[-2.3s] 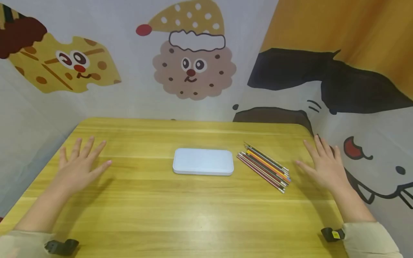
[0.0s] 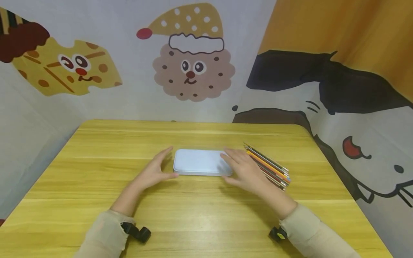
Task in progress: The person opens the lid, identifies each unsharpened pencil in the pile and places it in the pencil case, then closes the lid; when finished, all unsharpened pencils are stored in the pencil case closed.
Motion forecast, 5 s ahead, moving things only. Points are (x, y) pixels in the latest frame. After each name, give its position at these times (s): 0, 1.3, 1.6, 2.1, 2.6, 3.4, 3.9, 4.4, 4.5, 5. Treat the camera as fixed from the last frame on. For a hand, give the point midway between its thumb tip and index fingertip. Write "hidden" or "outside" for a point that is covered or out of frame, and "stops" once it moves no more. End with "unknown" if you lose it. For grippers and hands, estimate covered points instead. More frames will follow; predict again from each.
left hand: (176, 161) (182, 161) stops
right hand: (223, 166) (201, 169) (201, 169) (203, 167) (200, 166) stops

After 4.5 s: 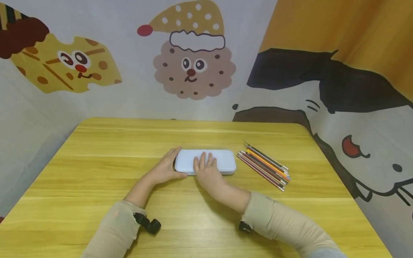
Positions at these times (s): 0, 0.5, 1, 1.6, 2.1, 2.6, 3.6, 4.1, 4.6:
right hand: (197, 164) (197, 164) (199, 162) (204, 161) (206, 153) (206, 144) (207, 131) (206, 129) (212, 128)

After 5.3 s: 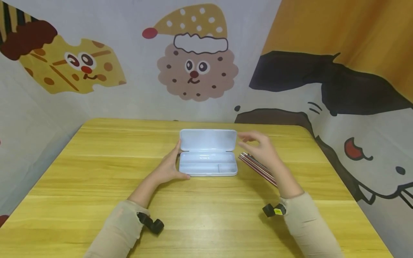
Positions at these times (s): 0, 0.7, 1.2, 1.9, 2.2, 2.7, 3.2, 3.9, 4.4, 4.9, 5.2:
red striped unsharpened pencil: (261, 174) (261, 174) (261, 174) (261, 174) (261, 174) (262, 172) (264, 169) (242, 164) (228, 158) (217, 155) (211, 155)
right hand: (241, 140) (265, 167) (275, 180) (284, 193) (284, 195) (288, 191) (293, 185) (271, 174) (255, 162) (244, 156) (237, 156)

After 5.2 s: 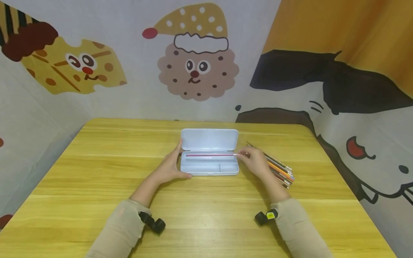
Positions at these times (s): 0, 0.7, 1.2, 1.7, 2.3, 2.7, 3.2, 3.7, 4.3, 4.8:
right hand: (238, 155) (233, 155) (233, 154) (244, 156) (271, 166) (285, 177) (290, 185) stops

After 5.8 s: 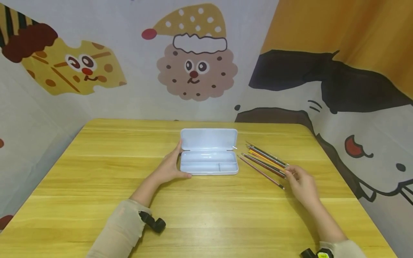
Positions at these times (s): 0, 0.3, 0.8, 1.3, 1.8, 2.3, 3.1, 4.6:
yellow unsharpened pencil: (260, 159) (246, 157) (228, 154) (217, 153) (211, 155) (209, 159) stops
right hand: (287, 171) (273, 165) (255, 158) (245, 155) (239, 155) (235, 158) (234, 161) (286, 175)

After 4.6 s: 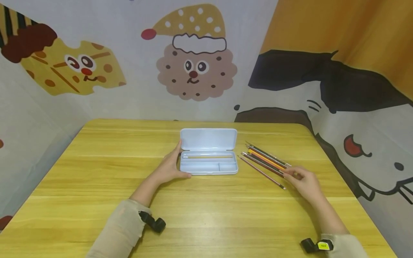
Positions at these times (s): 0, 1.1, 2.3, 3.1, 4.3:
dark gray unsharpened pencil: (265, 165) (267, 165) (263, 161) (236, 158) (210, 158)
right hand: (286, 174) (294, 178) (292, 170) (262, 163) (234, 158)

